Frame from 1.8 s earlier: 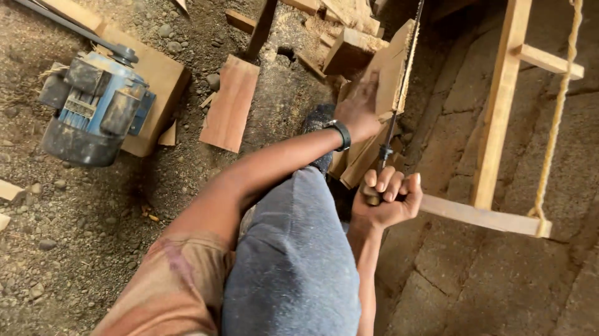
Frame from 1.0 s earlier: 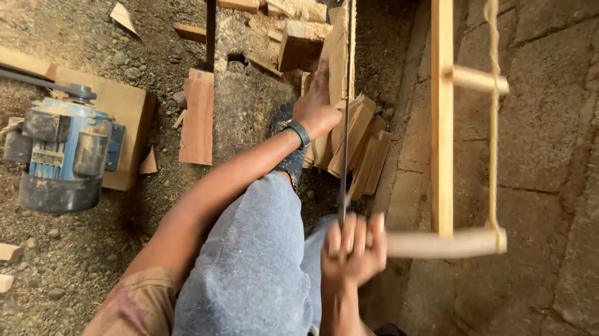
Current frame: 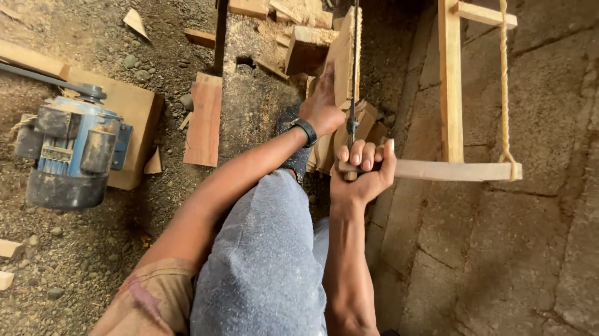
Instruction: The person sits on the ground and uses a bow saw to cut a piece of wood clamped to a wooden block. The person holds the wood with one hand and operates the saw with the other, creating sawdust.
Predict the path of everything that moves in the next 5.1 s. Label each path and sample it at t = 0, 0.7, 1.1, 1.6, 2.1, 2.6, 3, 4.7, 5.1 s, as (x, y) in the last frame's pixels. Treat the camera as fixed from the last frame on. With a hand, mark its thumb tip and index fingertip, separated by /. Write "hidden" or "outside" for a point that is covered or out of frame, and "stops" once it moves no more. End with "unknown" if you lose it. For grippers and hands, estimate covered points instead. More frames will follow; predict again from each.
wooden bow saw: (450, 19) (465, 5) (458, 123) (474, 13) (449, 92) outside (452, 37) (453, 107) (442, 53)
right hand: (389, 144)/(379, 163) (388, 157)/(374, 178) (366, 281)/(357, 305) (387, 170)/(372, 196) (372, 229)/(362, 257) (385, 142)/(378, 159) (371, 191)/(363, 217) (378, 269)/(369, 296) (375, 191)/(367, 213)

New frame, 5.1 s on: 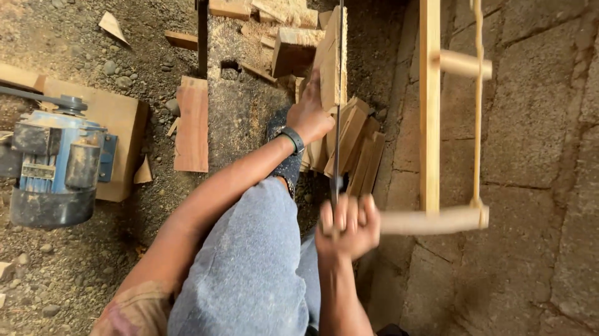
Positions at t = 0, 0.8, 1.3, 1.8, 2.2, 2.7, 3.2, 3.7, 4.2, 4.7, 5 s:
wooden bow saw: (431, 59) (450, 49) (450, 151) outside (426, 33) (424, 65) (446, 116) (394, 14) (427, 79) (421, 26) (430, 79)
right hand: (369, 202)/(362, 225) (370, 192)/(357, 223) (372, 312)/(364, 335) (371, 141)/(364, 159) (373, 187)/(363, 206) (372, 208)/(364, 234) (373, 284)/(362, 313) (374, 144)/(366, 166) (372, 232)/(361, 256) (370, 156)/(363, 183) (372, 231)/(361, 259)

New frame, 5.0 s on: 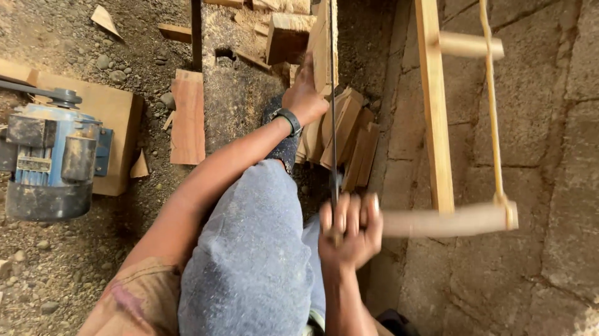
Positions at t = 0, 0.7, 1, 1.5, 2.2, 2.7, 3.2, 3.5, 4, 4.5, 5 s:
wooden bow saw: (429, 44) (423, 20) (436, 102) (440, 36) (435, 11) (426, 44) outside outside (441, 150) (422, 211) (411, 190)
pale wooden board: (324, 45) (324, 42) (324, 47) (322, 47) (322, 36) (324, 45) (323, 38) (324, 44) (327, 54) (334, 52) (317, 52)
left hand: (324, 98)/(308, 47) (325, 94)/(308, 46) (319, 100)/(307, 47) (328, 92)/(306, 46) (329, 92)/(305, 43) (322, 97)/(307, 48) (323, 98)/(307, 43) (325, 115)/(315, 49) (327, 45)/(331, 44) (338, 34)/(338, 15) (329, 24)/(320, 31)
right hand: (374, 196)/(364, 223) (377, 164)/(367, 187) (370, 263)/(362, 285) (370, 159)/(356, 189) (367, 143)/(357, 168) (361, 188)/(351, 217) (382, 116)/(374, 135) (423, 139)/(414, 158) (384, 287)/(394, 302) (381, 265)/(393, 280) (401, 251)/(402, 254)

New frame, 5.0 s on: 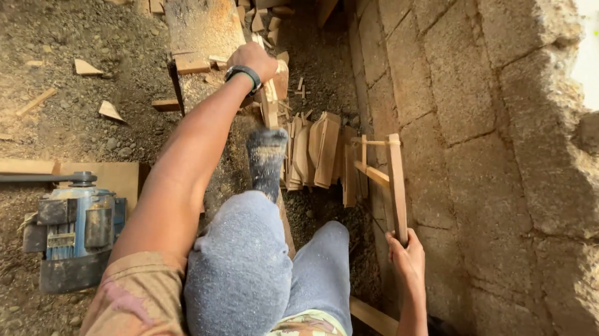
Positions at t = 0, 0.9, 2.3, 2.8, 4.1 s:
wooden bow saw: (382, 177) (391, 171) (371, 94) (363, 95) (364, 113)
pale wooden board: (267, 84) (265, 70) (270, 93) (271, 96) hidden
left hand: (270, 61)/(263, 68) (279, 106)/(255, 63) (279, 127)/(262, 63) (280, 128)/(262, 62) unknown
right hand: (389, 235)/(391, 238) (388, 224)/(395, 234) (366, 242)/(362, 256) (358, 249)/(354, 264) (328, 168)/(328, 188)

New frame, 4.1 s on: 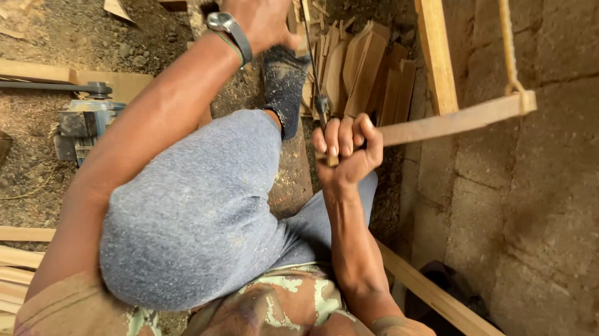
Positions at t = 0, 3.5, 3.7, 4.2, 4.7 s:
wooden bow saw: (434, 37) (417, 10) (434, 38) outside outside
right hand: (362, 120)/(358, 146) (349, 84)/(347, 116) (368, 173)/(364, 199) (352, 72)/(348, 105) (369, 189)/(364, 215)

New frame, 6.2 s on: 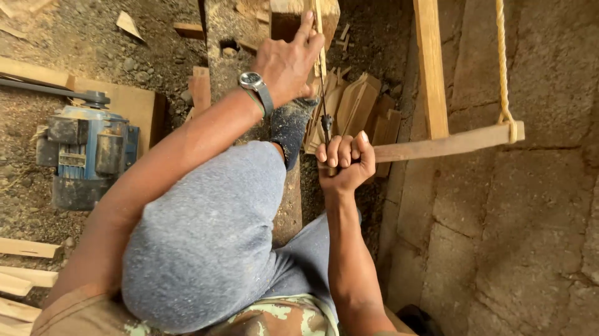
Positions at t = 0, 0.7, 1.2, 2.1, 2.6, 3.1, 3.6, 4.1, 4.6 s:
wooden bow saw: (428, 33) (437, 93) (424, 33) (431, 53) (424, 51) (368, 49) (317, 47) outside outside
pale wooden board: (317, 42) (319, 48) (316, 44) (316, 48) (319, 50) (326, 33) (323, 41) (313, 36) (312, 40)
left hand: (316, 92)/(314, 41) (323, 93)/(313, 39) (321, 96)/(316, 34) (321, 97)/(315, 38) (319, 93)/(318, 44) (331, 87)/(327, 21) (327, 90)/(326, 21) (307, 98)/(316, 28) (311, 105)/(311, 11)
right hand: (360, 137)/(352, 166) (372, 257)/(368, 282) (362, 136)/(356, 163) (363, 176)/(357, 204) (358, 156)/(353, 181) (364, 146)/(352, 160) (361, 146)/(351, 169) (357, 153)/(347, 169) (355, 143)/(347, 170)

